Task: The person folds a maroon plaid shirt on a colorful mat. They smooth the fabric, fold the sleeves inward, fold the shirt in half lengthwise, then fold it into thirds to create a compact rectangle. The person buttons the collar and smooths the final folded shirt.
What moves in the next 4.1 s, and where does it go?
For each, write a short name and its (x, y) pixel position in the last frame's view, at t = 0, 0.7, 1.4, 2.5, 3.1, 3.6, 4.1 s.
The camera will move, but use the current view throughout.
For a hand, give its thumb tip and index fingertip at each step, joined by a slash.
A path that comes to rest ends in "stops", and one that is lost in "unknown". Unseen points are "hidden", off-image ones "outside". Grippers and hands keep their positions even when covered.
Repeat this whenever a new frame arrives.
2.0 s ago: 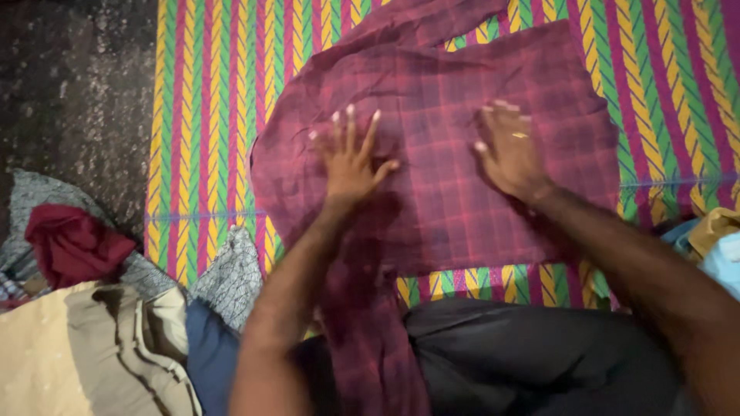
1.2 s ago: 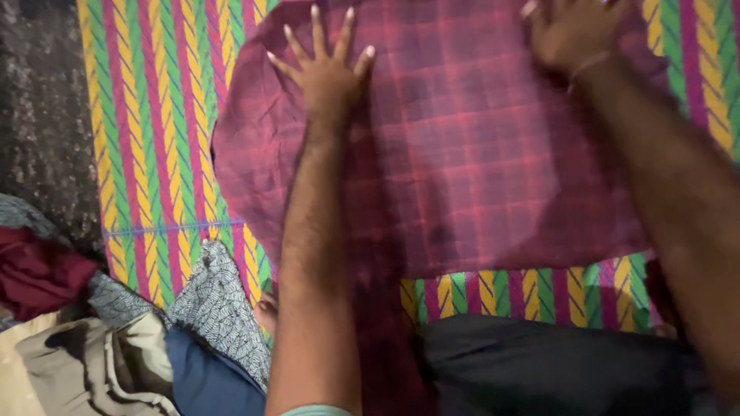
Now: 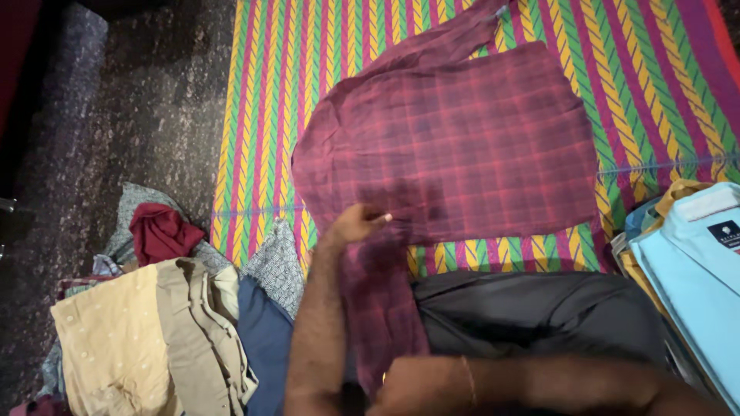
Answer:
maroon plaid shirt: (445, 150) (422, 135) (436, 137) (442, 148) (445, 162) stops
left hand: (389, 219)/(383, 222) (318, 164)/(327, 163) (340, 174)/(330, 175) (300, 182)/(296, 193) (334, 196)/(317, 205) (322, 169)/(315, 166) (318, 223)/(294, 205)
right hand: outside/(394, 409) (421, 37)/(426, 38) (569, 218)/(573, 212) (611, 171)/(617, 180) (574, 152)/(586, 148) (581, 135)/(593, 132) (591, 174)/(606, 166)

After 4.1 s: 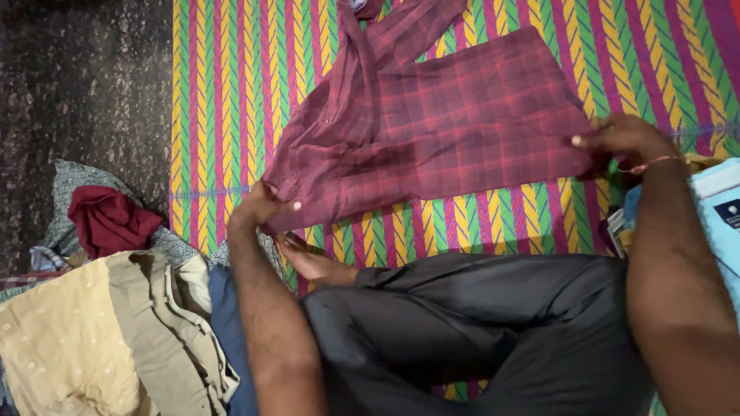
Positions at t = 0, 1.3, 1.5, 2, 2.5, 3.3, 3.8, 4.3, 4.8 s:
maroon plaid shirt: (430, 134) (423, 134) (425, 136) (425, 140) (425, 140) (418, 140) (426, 144) (444, 146) (424, 139)
left hand: (296, 207)/(269, 187) (440, 192)/(419, 145) (440, 197)/(421, 155) (423, 195)/(410, 159) (363, 211)/(355, 169) (320, 106)/(310, 99) (349, 49)/(321, 51) (448, 116)/(448, 103) (366, 180)/(359, 188)
right hand: (578, 146)/(592, 137) (538, 119)/(545, 113) (535, 110)/(548, 93) (438, 181)/(440, 145) (519, 141)/(532, 106) (427, 189)/(438, 154) (421, 217)/(434, 169) (424, 213)/(438, 177) (449, 147)/(437, 139)

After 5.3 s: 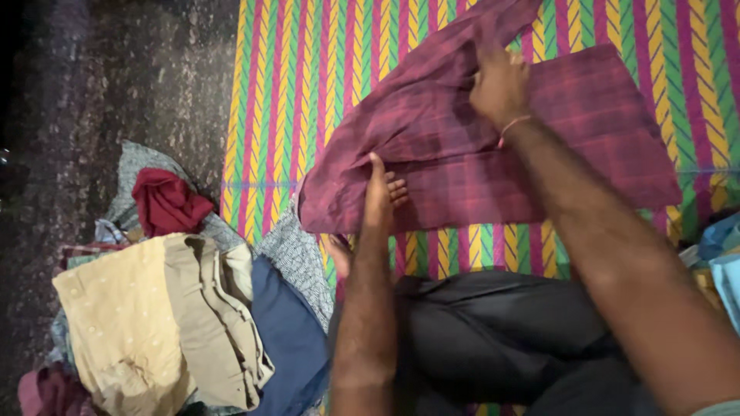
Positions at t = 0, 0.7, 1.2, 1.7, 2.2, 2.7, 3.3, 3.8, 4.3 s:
maroon plaid shirt: (474, 156) (484, 145) (487, 144) (485, 146) (490, 141) (497, 143) (493, 146) (489, 151) (495, 146)
left hand: (373, 160)/(393, 175) (376, 167)/(384, 167) (358, 175)/(366, 178) (356, 172)/(365, 179) (360, 179)/(365, 185) (354, 289)/(358, 287) (356, 194)/(358, 196) (357, 196)/(353, 195) (501, 197)/(489, 158)
right hand: (479, 75)/(481, 50) (673, 142)/(655, 143) (702, 111)/(708, 104) (657, 164)/(663, 168) (674, 169)/(681, 153) (676, 166)/(692, 148) (691, 156)/(702, 141) (649, 145)/(678, 122) (492, 197)/(498, 161)

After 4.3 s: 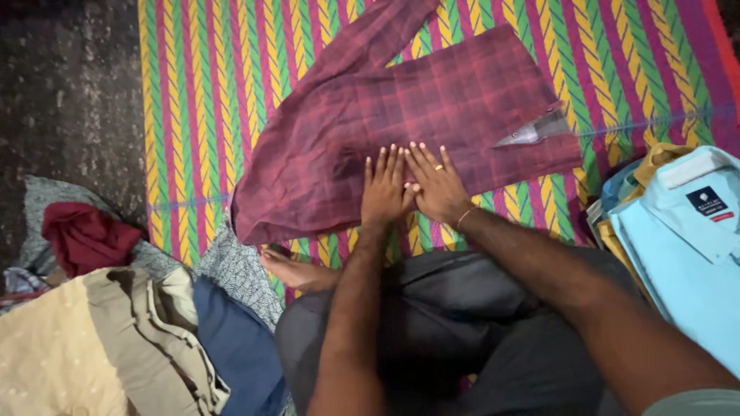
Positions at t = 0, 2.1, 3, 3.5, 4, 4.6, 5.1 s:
maroon plaid shirt: (405, 136) (424, 133) (416, 151) (410, 150) (398, 161) (404, 158) (405, 159)
left hand: (420, 183)/(401, 148) (277, 65)/(273, 74) (391, 15)/outside (350, 120)/(343, 104) (279, 198)/(261, 210) (257, 157)/(258, 166) (246, 161)/(248, 170)

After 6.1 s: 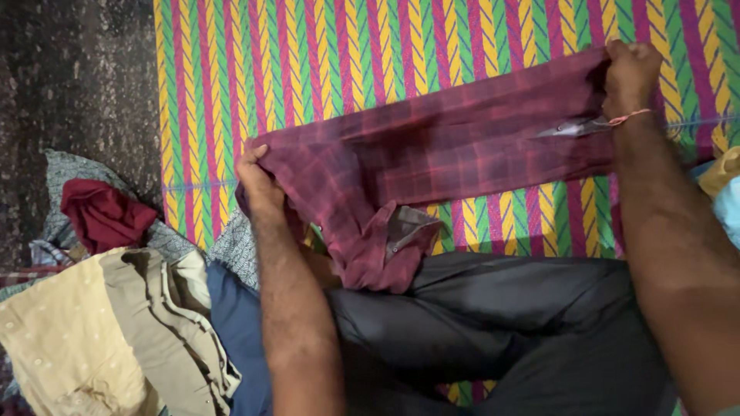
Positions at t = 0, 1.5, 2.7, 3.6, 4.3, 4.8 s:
maroon plaid shirt: (425, 150) (416, 145) stops
left hand: (262, 148)/(263, 135) (285, 156)/(268, 167) (248, 124)/(258, 136) (368, 98)/(355, 95) (341, 121)/(306, 94) (278, 99)/(238, 89)
right hand: (611, 41)/(614, 57) (587, 101)/(585, 92) (609, 54)/(610, 52) (403, 94)/(391, 64) (557, 75)/(593, 42) (438, 140)/(437, 124)

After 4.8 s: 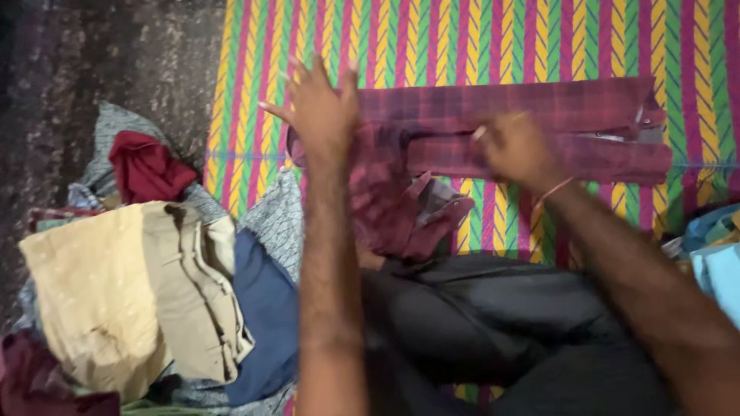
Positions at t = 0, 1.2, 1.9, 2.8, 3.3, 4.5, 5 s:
left hand: (350, 70)/(312, 55) (366, 133)/(360, 132) (353, 106)/(349, 113) (352, 104)/(345, 111) (355, 100)/(334, 89) (451, 136)/(434, 100) (424, 131)/(370, 106)
right hand: (485, 138)/(485, 124) (630, 100)/(636, 96) (659, 93)/(667, 88) (630, 117)/(634, 116) (630, 130)/(646, 120) (462, 133)/(467, 99) (494, 123)/(533, 92)

